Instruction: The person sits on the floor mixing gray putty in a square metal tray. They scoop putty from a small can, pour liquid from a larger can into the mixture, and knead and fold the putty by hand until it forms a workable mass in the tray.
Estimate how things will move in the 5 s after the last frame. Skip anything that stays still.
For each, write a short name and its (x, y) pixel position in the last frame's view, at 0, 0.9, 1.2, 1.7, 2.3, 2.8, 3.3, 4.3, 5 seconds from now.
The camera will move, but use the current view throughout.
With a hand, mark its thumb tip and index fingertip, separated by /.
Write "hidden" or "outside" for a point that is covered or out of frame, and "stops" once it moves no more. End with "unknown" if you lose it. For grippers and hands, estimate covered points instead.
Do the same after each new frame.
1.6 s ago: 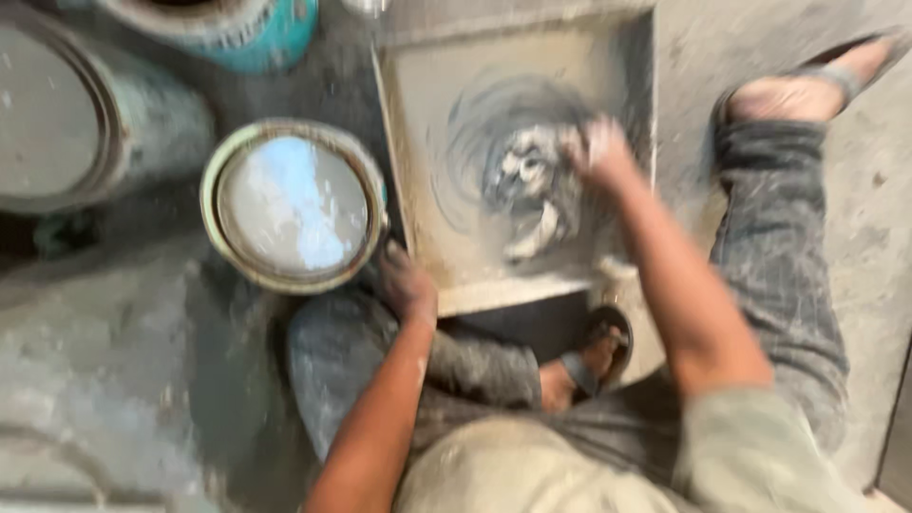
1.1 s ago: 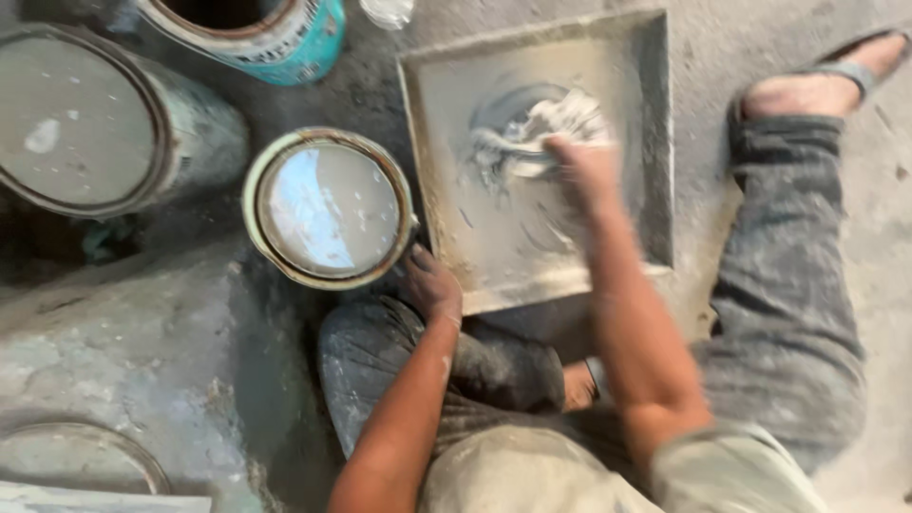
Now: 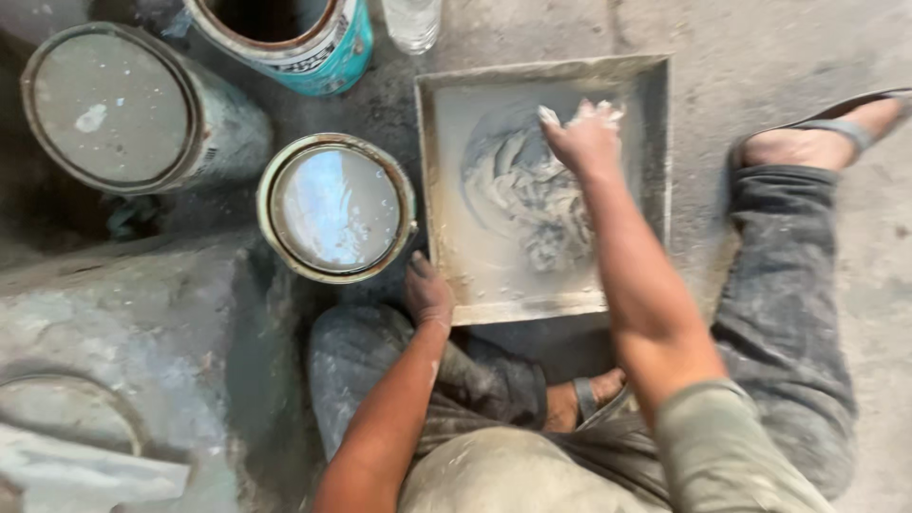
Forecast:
pale green round can lid: hidden hidden hidden hidden hidden hidden hidden (292, 207) (340, 188)
lump of gray putty: (530, 188) (568, 192) (557, 207) (560, 163) (553, 173) (563, 180) (558, 181) (536, 167) (539, 180)
left hand: (417, 244)/(421, 251) (416, 242)/(418, 250) (416, 240)/(419, 245) (417, 238)/(417, 244) (444, 296)/(416, 262) (238, 399)/(196, 385) (157, 452)/(126, 434) (208, 249)/(188, 224) (315, 185)/(251, 158)
right hand: (534, 107)/(589, 90) (486, 226)/(474, 218) (560, 169)/(586, 129) (557, 151)/(565, 125) (572, 225)/(567, 204) (449, 185)/(477, 136) (577, 231)/(571, 197) (536, 164)/(545, 156) (552, 251)/(553, 216)

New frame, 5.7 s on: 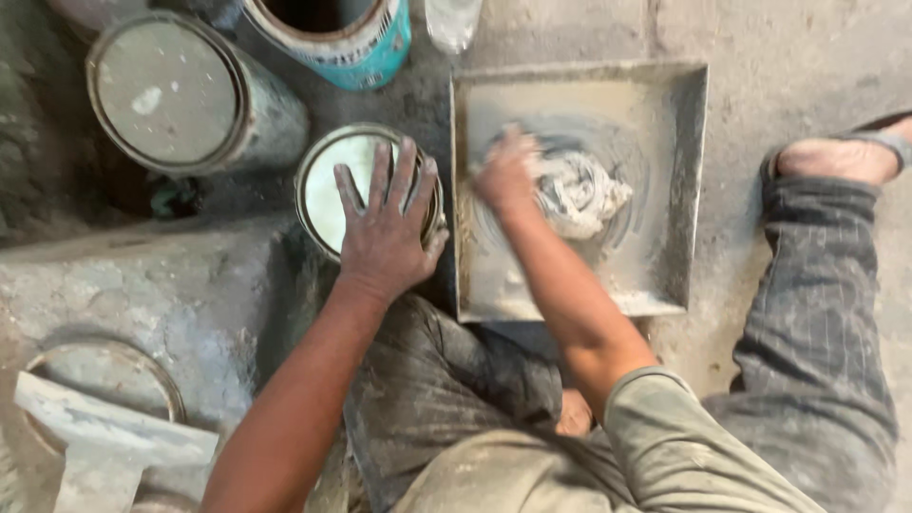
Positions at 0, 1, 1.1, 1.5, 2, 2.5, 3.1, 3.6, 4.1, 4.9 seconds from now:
pale green round can lid: (366, 194) (327, 169) (330, 171) (335, 173) (336, 173) (334, 176) (337, 171) (332, 177) stops
lump of gray putty: (580, 194) (558, 202) (560, 207) (567, 178) (556, 192) (549, 189) (573, 187) (612, 197) (589, 180) (589, 186)
left hand: (444, 237)/(430, 162) (363, 242)/(400, 187) (370, 246)/(404, 188) (384, 252)/(411, 188) (391, 242)/(416, 180) (390, 246)/(418, 182) (387, 244)/(417, 175) (442, 240)/(418, 238) (446, 257)/(437, 254) (445, 256)/(439, 255)
right hand: (481, 156)/(504, 129) (541, 174)/(549, 164) (582, 181)/(602, 165) (570, 177)/(578, 178) (550, 275)/(542, 246) (580, 172)/(599, 149) (511, 263)/(496, 244) (621, 212)/(628, 204) (467, 175)/(459, 146) (516, 269)/(497, 256)

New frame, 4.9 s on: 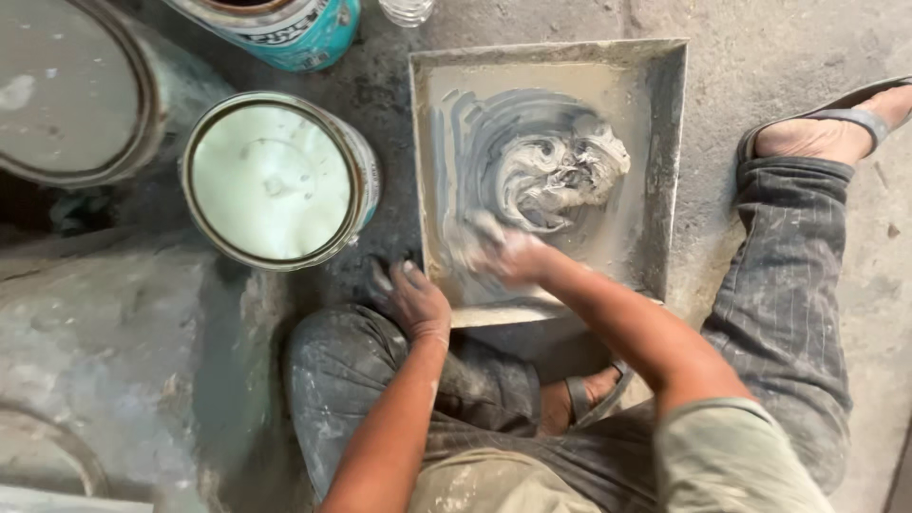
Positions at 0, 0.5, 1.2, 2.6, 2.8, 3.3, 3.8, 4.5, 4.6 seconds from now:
lump of gray putty: (559, 174) (569, 183) (529, 149) (548, 183) (555, 190) (563, 178) (563, 172) (569, 179) (566, 203)
left hand: (409, 255)/(403, 253) (407, 258)/(401, 253) (405, 258)/(402, 256) (408, 232)/(417, 236) (407, 238)/(413, 240) (406, 233)/(413, 234) (407, 241)/(413, 240) (413, 226)/(419, 227) (413, 226)/(419, 229)
right hand: (486, 263)/(465, 250) (572, 166)/(600, 163) (478, 201)/(505, 138) (525, 281)/(514, 256) (518, 252)/(511, 205) (453, 246)/(436, 200) (474, 211)/(470, 172) (540, 268)/(536, 229) (549, 262)/(553, 226)

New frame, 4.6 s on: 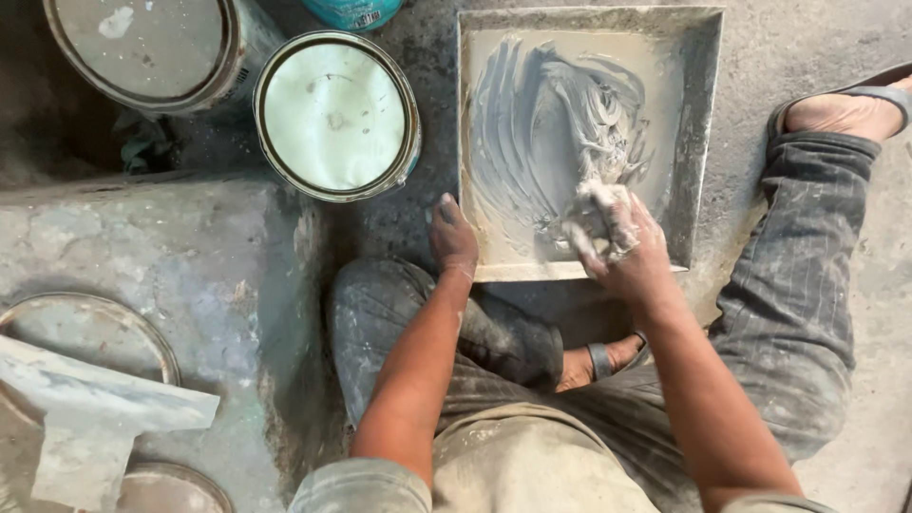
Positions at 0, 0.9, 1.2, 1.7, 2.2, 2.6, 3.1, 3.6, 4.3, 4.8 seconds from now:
lump of gray putty: (598, 164) (584, 189) (570, 172) (565, 162) (556, 158) (588, 122) (566, 153) (567, 144) (563, 140) (566, 152)
right hand: (578, 221)/(585, 186) (608, 147)/(616, 159) (580, 169)/(560, 158) (602, 107)/(607, 101) (570, 192)/(569, 177) (608, 77)/(604, 59) (556, 208)/(550, 184) (598, 157)/(600, 128) (474, 123)/(502, 78) (568, 239)/(547, 204)

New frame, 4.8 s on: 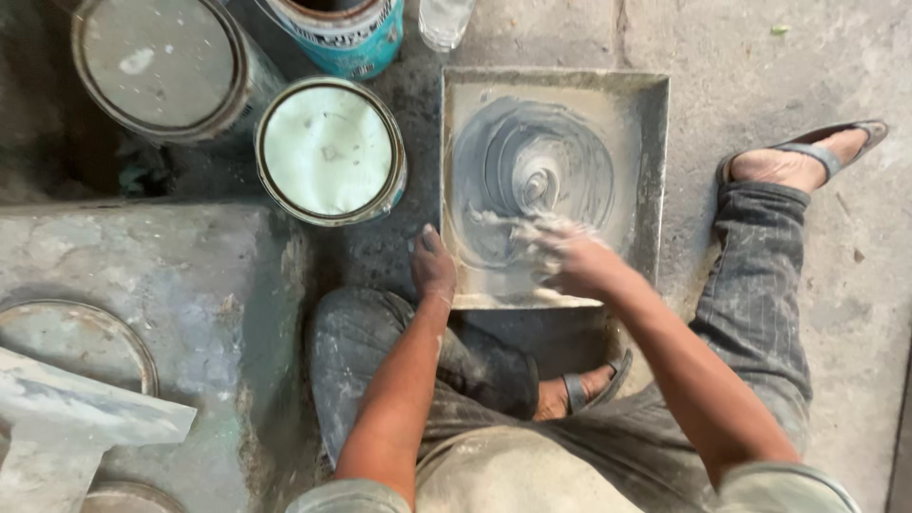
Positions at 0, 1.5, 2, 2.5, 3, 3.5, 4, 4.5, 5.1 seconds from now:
lump of gray putty: (539, 192) (527, 182) (544, 194) (558, 182) (552, 180) (534, 209) (537, 173) (527, 183) (506, 188)
left hand: (428, 221)/(431, 227) (426, 227)/(427, 233) (425, 222)/(428, 230) (426, 221)/(429, 227) (423, 230)/(426, 237) (424, 233)/(426, 242) (417, 231)/(416, 237) stops
right hand: (542, 273)/(521, 239) (546, 132)/(573, 135) (482, 262)/(463, 240) (581, 194)/(568, 205) (476, 190)/(472, 175) (567, 211)/(561, 197) (522, 186)/(531, 166) (535, 273)/(519, 243) (505, 133)/(545, 126)

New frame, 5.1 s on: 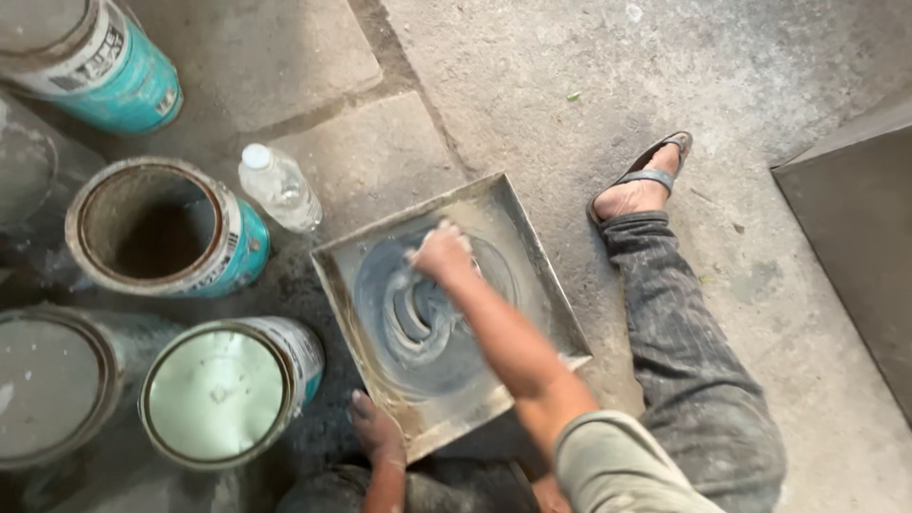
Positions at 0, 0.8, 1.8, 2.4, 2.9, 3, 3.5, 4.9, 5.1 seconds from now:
lump of gray putty: (425, 302) (453, 296) (434, 287) (444, 315) (427, 277) (457, 301) (453, 291) (443, 301) (436, 273)
right hand: (401, 258)/(433, 235) (473, 333)/(439, 305) (422, 304)/(422, 268) (487, 380)/(464, 359) (405, 229)/(433, 212) (373, 245)/(394, 228) (440, 384)/(434, 376) (444, 305)/(450, 291) (415, 290)/(422, 251)

